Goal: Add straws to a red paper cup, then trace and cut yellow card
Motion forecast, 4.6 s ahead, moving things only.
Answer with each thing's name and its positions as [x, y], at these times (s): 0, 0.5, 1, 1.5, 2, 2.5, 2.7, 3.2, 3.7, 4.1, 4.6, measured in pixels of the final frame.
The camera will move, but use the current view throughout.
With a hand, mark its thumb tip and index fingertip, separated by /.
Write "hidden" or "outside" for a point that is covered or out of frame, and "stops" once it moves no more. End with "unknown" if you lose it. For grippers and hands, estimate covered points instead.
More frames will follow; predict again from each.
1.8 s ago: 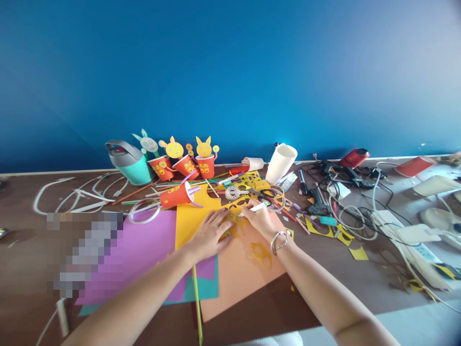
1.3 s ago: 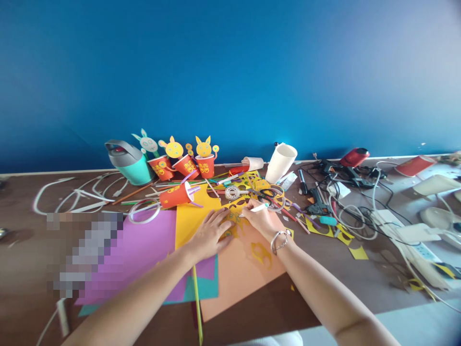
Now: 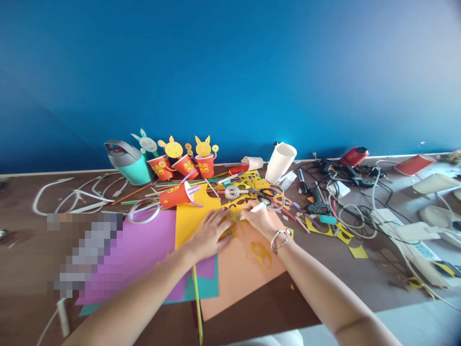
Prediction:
white marker pen: [256, 209] [256, 209] [256, 207] [255, 208] [254, 208] [259, 204] [260, 204] [262, 205] [255, 211] [261, 210] [247, 221]
yellow card sheet: [203, 219] [203, 219] [203, 219] [203, 219] [203, 219] [203, 219] [203, 218] [205, 217] [214, 211] [220, 208] [221, 208]
red paper cup with straws: [174, 196] [174, 196] [174, 196] [174, 196] [174, 196] [174, 196] [174, 196] [174, 196] [182, 198] [188, 196] [189, 196]
left hand: [231, 235]/[234, 225] [230, 235]/[233, 226] [230, 235]/[234, 225] [230, 234]/[234, 226] [230, 235]/[233, 226] [230, 235]/[232, 225] [230, 233]/[231, 225] [227, 228]/[226, 233] [220, 223]/[226, 221] [220, 222]/[227, 216] [219, 220]/[227, 215]
right hand: [244, 212]/[249, 213] [243, 212]/[249, 213] [243, 208]/[249, 212] [240, 205]/[246, 211] [238, 206]/[244, 211] [249, 196]/[254, 206] [249, 196]/[255, 205] [250, 196]/[256, 204] [240, 204]/[242, 208] [247, 201]/[250, 209] [232, 223]/[241, 226]

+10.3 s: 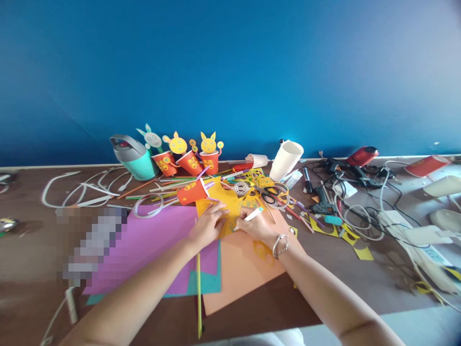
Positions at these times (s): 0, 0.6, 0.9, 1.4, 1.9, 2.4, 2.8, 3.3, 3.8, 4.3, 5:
white marker pen: [249, 218] [248, 218] [249, 218] [248, 219] [249, 218] [250, 218] [251, 216] [275, 197] [272, 199] [269, 201] [263, 205]
yellow card sheet: [225, 204] [225, 204] [225, 204] [225, 204] [225, 204] [225, 204] [225, 204] [225, 205] [225, 206] [225, 207] [213, 213]
yellow straw: [199, 295] [199, 295] [199, 295] [199, 295] [199, 295] [199, 295] [199, 295] [199, 295] [199, 295] [199, 295] [206, 287]
left hand: [223, 218]/[230, 212] [223, 217]/[230, 212] [222, 218]/[230, 212] [222, 217]/[230, 212] [222, 218]/[230, 212] [222, 218]/[230, 212] [222, 218]/[231, 212] [222, 215]/[228, 213] [221, 214]/[227, 211] [226, 217]/[234, 212] [235, 233]/[241, 221]
right hand: [239, 222]/[245, 222] [238, 220]/[244, 221] [238, 222]/[245, 222] [238, 222]/[244, 222] [239, 223]/[246, 223] [239, 223]/[245, 224] [240, 222]/[246, 222] [265, 189]/[270, 199] [273, 190]/[267, 196] [265, 191]/[260, 197] [251, 197]/[252, 206]

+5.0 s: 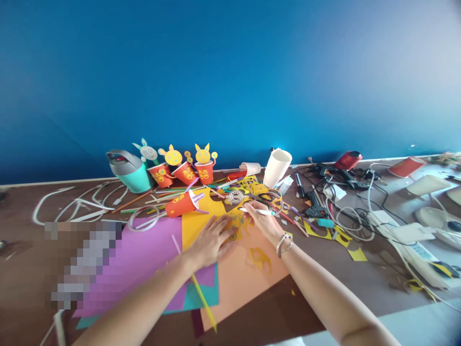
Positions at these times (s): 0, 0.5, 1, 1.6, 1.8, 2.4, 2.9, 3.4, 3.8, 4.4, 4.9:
right hand: [246, 204]/[247, 213] [242, 215]/[248, 219] [242, 216]/[249, 219] [239, 213]/[247, 219] [238, 212]/[247, 218] [238, 210]/[247, 217] [238, 209]/[247, 216] [239, 210]/[247, 215] [241, 209]/[250, 216] [245, 214]/[251, 217] [244, 217]/[249, 219]

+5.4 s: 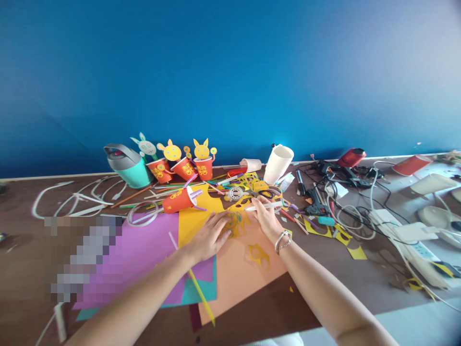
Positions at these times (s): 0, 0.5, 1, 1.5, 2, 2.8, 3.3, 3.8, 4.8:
white marker pen: [264, 207] [268, 204] [294, 197] [262, 207] [269, 199] [261, 199] [253, 202] [251, 202] [225, 187]
yellow card sheet: [205, 219] [209, 221] [209, 220] [200, 228] stops
left hand: [229, 231]/[234, 220] [219, 216]/[225, 211] [236, 231]/[241, 217] [225, 235]/[229, 227] [219, 203]/[224, 197] [229, 192]/[231, 190] [233, 201]/[236, 199] [233, 204]/[235, 201] [222, 232]/[228, 221]
right hand: [253, 197]/[258, 208] [269, 195]/[261, 198] [292, 185]/[285, 194] [254, 199]/[258, 208] [266, 193]/[262, 192] [259, 196]/[259, 200] [255, 201]/[255, 204] [267, 190]/[259, 198] [266, 200]/[261, 197]

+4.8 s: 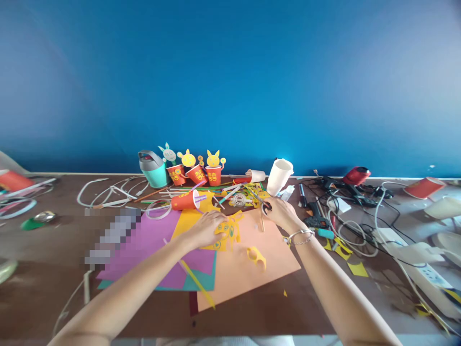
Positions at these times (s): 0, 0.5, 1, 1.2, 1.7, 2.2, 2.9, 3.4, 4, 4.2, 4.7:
black-handled scissors: [262, 204] [264, 211] [246, 229] [242, 228] [240, 227] [235, 226] [235, 226] [236, 225] [248, 231] [243, 233] [239, 230]
left hand: [225, 231]/[230, 222] [231, 211]/[230, 214] [217, 197]/[217, 200] [217, 196]/[216, 200] [219, 199]/[219, 202] stops
right hand: [268, 207]/[263, 205] [266, 212]/[263, 207] [244, 237]/[242, 234] [238, 236]/[238, 231] [232, 232]/[234, 228] [223, 228]/[229, 228] [223, 228]/[226, 226] [225, 229]/[231, 231] [240, 236]/[244, 236] [235, 236]/[238, 236] [233, 233]/[234, 234]

